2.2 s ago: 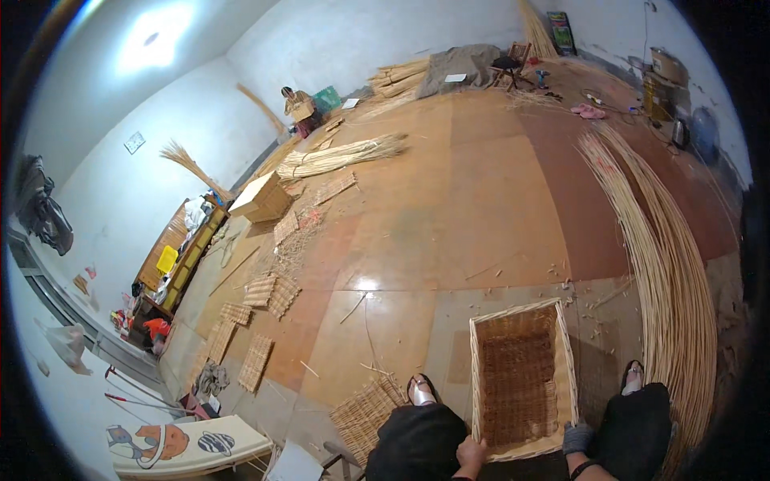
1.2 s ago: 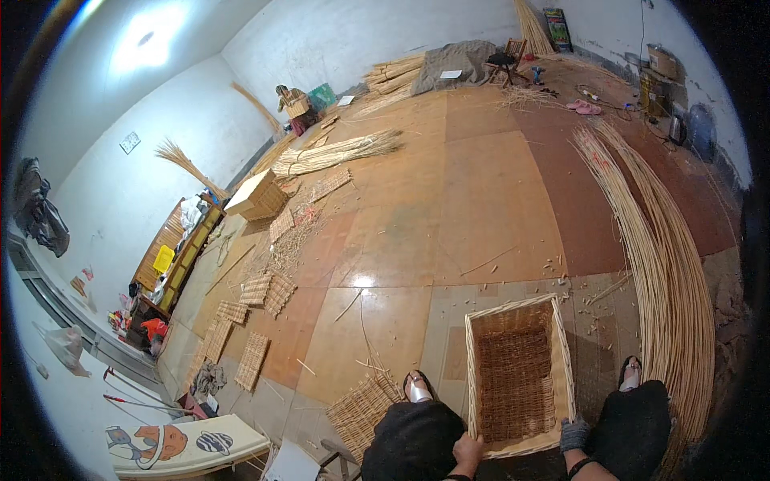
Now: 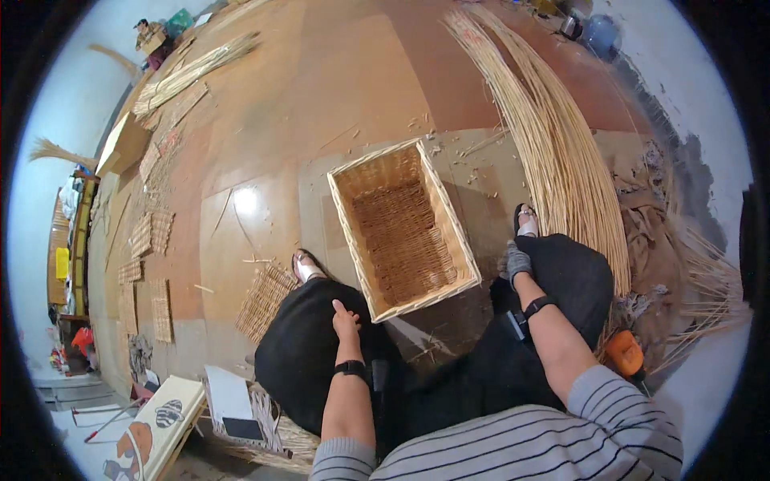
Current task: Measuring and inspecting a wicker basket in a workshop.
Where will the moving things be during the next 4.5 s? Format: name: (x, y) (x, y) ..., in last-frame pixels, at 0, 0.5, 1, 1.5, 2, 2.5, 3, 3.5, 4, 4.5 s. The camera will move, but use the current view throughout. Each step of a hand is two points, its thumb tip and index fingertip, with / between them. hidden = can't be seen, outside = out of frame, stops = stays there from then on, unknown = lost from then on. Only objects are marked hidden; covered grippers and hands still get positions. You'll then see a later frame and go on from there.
rectangular wicker basket: (401, 232) (401, 232) (402, 231) (399, 229) (400, 229) (410, 241) (414, 247) (411, 248) (416, 244) (405, 251)
left hand: (336, 299)/(348, 306) (344, 302)/(357, 307) (373, 267)/(361, 282) (368, 273)/(362, 279) (368, 271)/(365, 278) (416, 258)/(399, 240) (443, 271)/(426, 237) (432, 262)/(426, 238) (423, 259)/(424, 242) (428, 255)/(422, 244)
right hand: (509, 237)/(503, 252) (504, 249)/(496, 263) (453, 241)/(468, 233) (453, 240)/(467, 228) (460, 232)/(469, 222) (462, 253)/(479, 240) (476, 259)/(488, 249) (478, 274)/(497, 262) (481, 271)/(496, 260) (463, 274)/(470, 265)

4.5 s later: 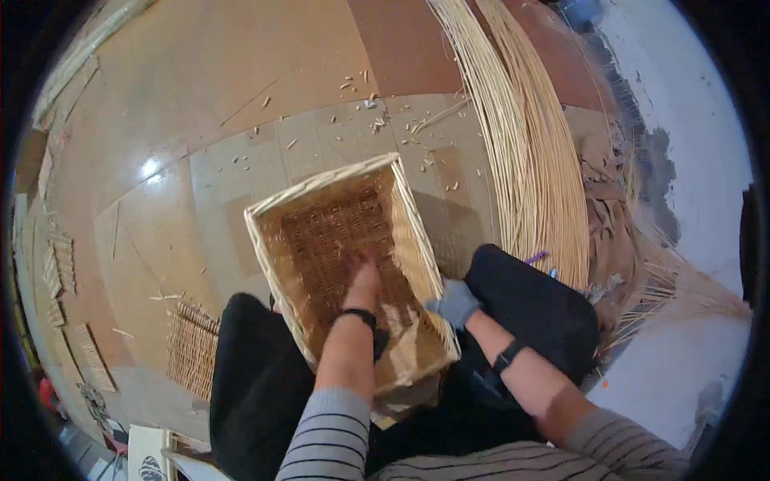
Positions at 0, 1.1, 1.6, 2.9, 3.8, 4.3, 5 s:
rectangular wicker basket: (349, 267) (356, 257) (354, 256) (339, 245) (350, 254) (343, 237) (361, 265)
left hand: (374, 259)/(366, 243) (327, 338)/(316, 342) (321, 334)/(312, 339) (338, 336)/(329, 327) (321, 346)/(314, 343) (327, 321)/(299, 316) (299, 351)/(292, 348)
right hand: (426, 300)/(433, 282) (433, 301)/(442, 297) (433, 296)/(445, 292) (419, 301)/(430, 288) (427, 310)/(436, 299) (462, 236)/(470, 223) (459, 264)/(475, 251)

